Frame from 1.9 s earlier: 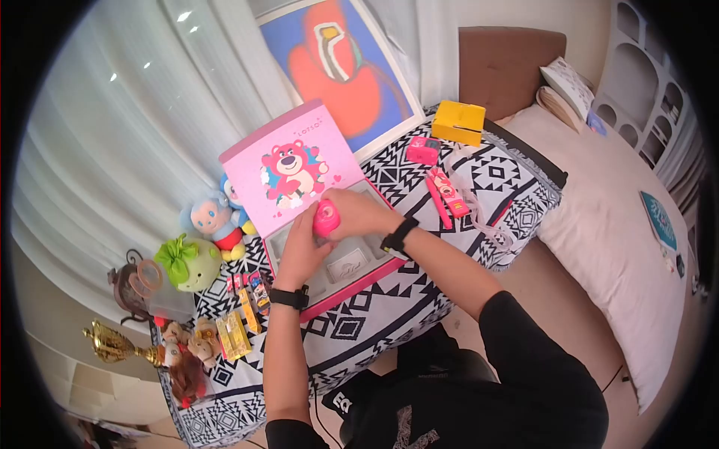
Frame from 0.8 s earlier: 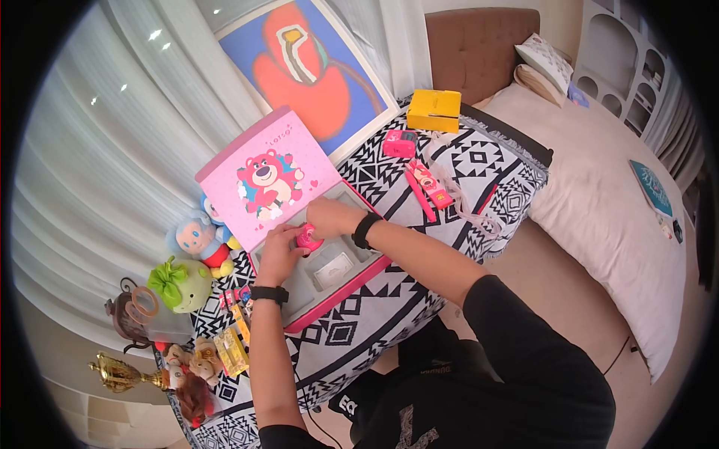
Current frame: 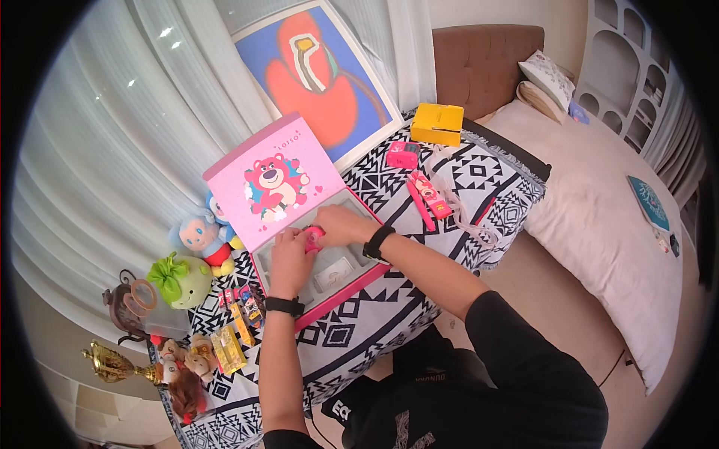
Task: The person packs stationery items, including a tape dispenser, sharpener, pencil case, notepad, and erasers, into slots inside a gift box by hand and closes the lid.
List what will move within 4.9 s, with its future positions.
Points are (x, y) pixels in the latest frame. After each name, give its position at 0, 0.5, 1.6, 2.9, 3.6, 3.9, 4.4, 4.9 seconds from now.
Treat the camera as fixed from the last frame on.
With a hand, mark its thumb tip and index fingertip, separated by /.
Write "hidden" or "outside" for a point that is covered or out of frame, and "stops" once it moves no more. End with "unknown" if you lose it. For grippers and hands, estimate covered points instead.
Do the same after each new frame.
pink and grey pencil sharpener: (402, 155) (396, 155) (352, 206) (330, 265) stops
thick pink pen: (421, 205) (421, 205) (421, 205) (421, 205) (421, 205) (421, 205) (414, 199) (413, 226)
left hand: (311, 254)/(309, 233) (354, 235)/(348, 215) (351, 234)/(330, 197) (326, 291)/(309, 261) (327, 287)/(314, 267) (324, 287)/(314, 267) (398, 261)/(395, 249) (423, 243)/(424, 238)
right hand: (322, 245)/(327, 234) (396, 159)/(405, 149) (366, 220)/(351, 187) (346, 277)/(333, 253) (342, 271)/(335, 258) (341, 266)/(339, 256) (420, 209)/(428, 203) (431, 254)/(441, 252)

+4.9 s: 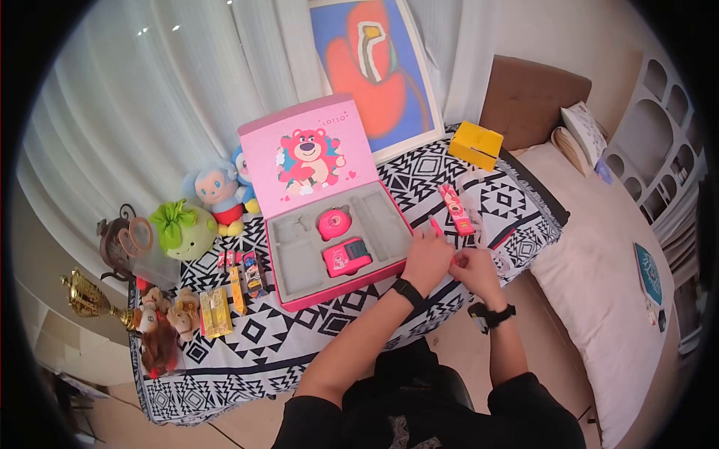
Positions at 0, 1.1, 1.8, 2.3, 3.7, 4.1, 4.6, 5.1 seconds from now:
thick pink pen: (440, 235) (367, 226) (368, 226) (360, 226) stops
pink bear pencil case: (457, 210) (457, 210) (457, 210) (455, 207) (379, 217) stops
left hand: (444, 253)/(445, 249) (364, 247)/(369, 229) (364, 252)/(370, 235) (428, 272)/(431, 261) (387, 235)/(381, 221) (386, 239)/(383, 228) (386, 248)/(386, 237) (370, 261)/(368, 246)
right hand: (449, 266)/(457, 266) (374, 247)/(380, 244) (381, 240)/(383, 242) (454, 228)/(468, 222) (396, 246)/(400, 228) (398, 245)/(397, 233) (395, 238)/(396, 232) (386, 244)/(389, 234)

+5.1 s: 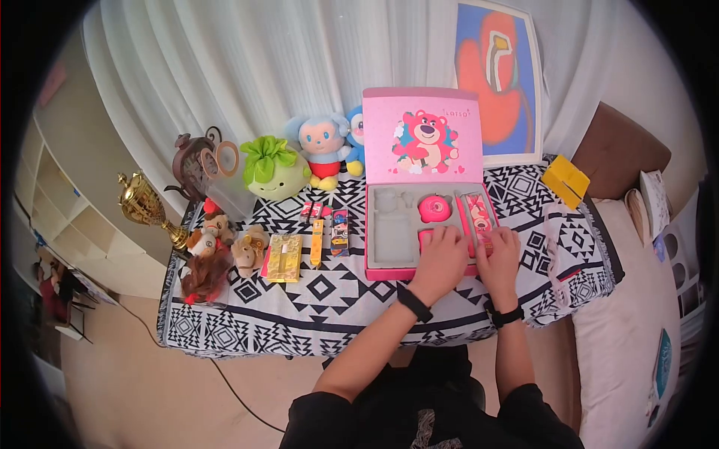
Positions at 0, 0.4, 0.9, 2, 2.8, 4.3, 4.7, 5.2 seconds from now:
yellow wrapped stationery pack: (284, 258) (284, 258) (287, 250) (295, 280) (388, 238) (395, 234) stops
left hand: (463, 254)/(466, 240) (413, 264)/(416, 246) (298, 268)/(279, 246) (300, 306)/(280, 280) (381, 268)/(371, 237) (387, 261)/(383, 239) (386, 263)/(382, 240) (321, 206)/(315, 208)
right hand: (482, 243)/(488, 235) (427, 257)/(431, 249) (389, 268)/(395, 265) (310, 301)/(313, 289) (399, 266)/(409, 248) (403, 260)/(413, 246) stops

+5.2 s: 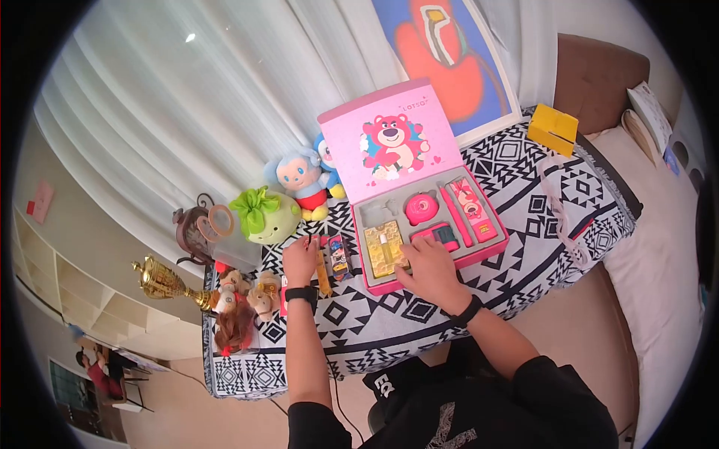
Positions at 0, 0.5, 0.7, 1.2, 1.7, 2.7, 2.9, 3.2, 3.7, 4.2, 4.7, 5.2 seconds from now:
pair of small pink erasers: (313, 241) (310, 242) (309, 244) (302, 244) (292, 250) (370, 213) stops
left hand: (314, 239)/(310, 241) (309, 247)/(303, 243) (306, 246)/(303, 245) (307, 245)/(305, 247) (303, 261)/(296, 240) (366, 228)/(366, 206) (360, 230)/(364, 210) (361, 227)/(368, 215) (336, 245)/(338, 231) (332, 287)/(321, 269) (328, 238)/(324, 234) (320, 221)/(320, 217)
right hand: (400, 268)/(407, 255) (357, 263)/(362, 252) (321, 247)/(325, 240) (316, 254)/(316, 242) (307, 256)/(305, 244) (377, 227)/(379, 209) (377, 218)/(378, 208) (378, 218)/(378, 212) (385, 225)/(388, 225) (363, 279)/(366, 276) (334, 244)/(337, 241) (329, 218)/(337, 219)

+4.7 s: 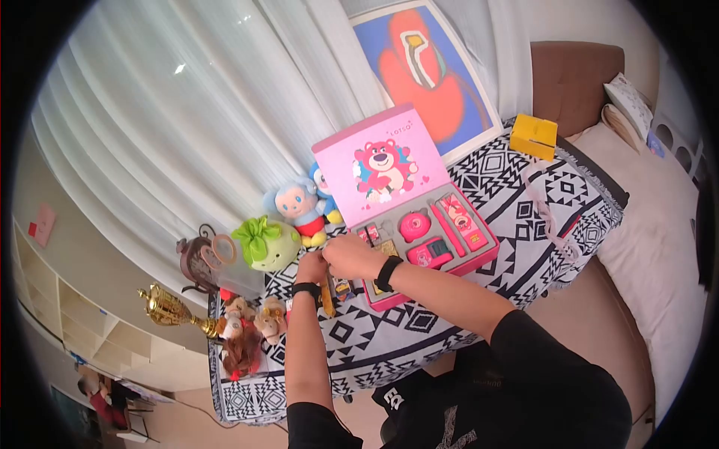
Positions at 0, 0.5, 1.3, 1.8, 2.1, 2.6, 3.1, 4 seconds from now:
strawberry-shaped eraser: (326, 258) (325, 252) (383, 225) stops
left hand: (328, 262)/(324, 258) (319, 245)/(320, 242) (378, 225)/(378, 220) (382, 228)/(381, 224) (381, 229)/(380, 224) stops
right hand: (336, 265)/(338, 262) (328, 242)/(336, 243) (385, 219)/(395, 217) (389, 225)/(393, 216) (391, 222)/(393, 214) (390, 228)/(393, 217) (390, 224)/(395, 220) (394, 222)/(396, 219)

